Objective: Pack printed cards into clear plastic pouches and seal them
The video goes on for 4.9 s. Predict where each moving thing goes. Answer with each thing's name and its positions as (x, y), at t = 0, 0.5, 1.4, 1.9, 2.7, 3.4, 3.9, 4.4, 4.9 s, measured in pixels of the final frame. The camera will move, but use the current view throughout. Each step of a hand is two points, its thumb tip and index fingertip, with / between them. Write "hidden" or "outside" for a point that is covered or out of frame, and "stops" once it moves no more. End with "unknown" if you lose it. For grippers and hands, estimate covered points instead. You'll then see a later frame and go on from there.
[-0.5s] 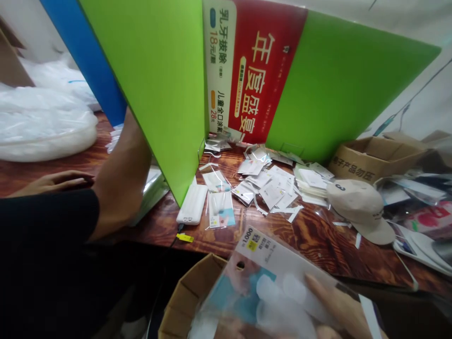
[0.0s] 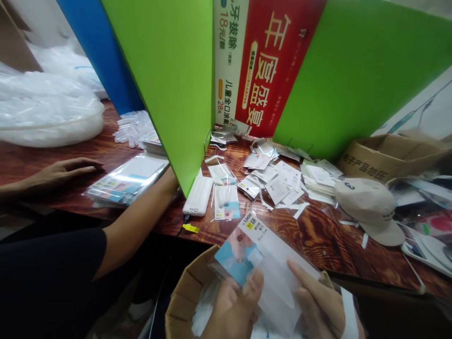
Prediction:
clear plastic pouch with printed card: (265, 268) (252, 264) (250, 265) (258, 275) (251, 308) (252, 327) (237, 296) (260, 324) (271, 320)
left hand: (261, 267)/(266, 257) (230, 237)/(239, 225) (237, 263)/(248, 259) (240, 260)/(254, 250) (244, 277)/(243, 251) (245, 289)/(251, 264) (224, 254)/(220, 246) (250, 270)/(243, 262) (244, 276)/(239, 281)
right hand: (294, 294)/(283, 265) (284, 322)/(260, 314) (271, 311)/(254, 292) unknown

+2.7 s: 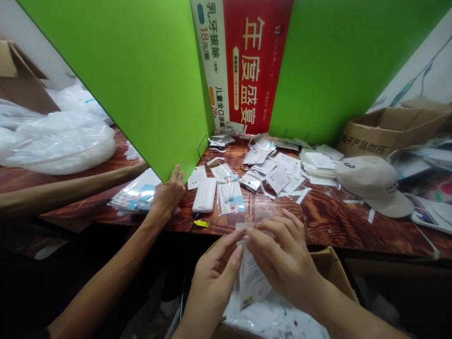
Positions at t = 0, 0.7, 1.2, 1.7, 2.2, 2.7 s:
clear plastic pouch with printed card: (251, 270) (257, 288) (242, 266) (263, 286) (272, 281) (270, 284)
left hand: (244, 248)/(244, 231) (249, 260)/(254, 242) (227, 233)/(224, 229) (250, 245)/(246, 241) (247, 250)/(243, 256) (253, 250)/(245, 254)
right hand: (259, 242)/(248, 236) (270, 227)/(265, 236) (297, 288)/(289, 297) (274, 243)/(271, 245) (298, 252)/(287, 249) (293, 258)/(280, 255)

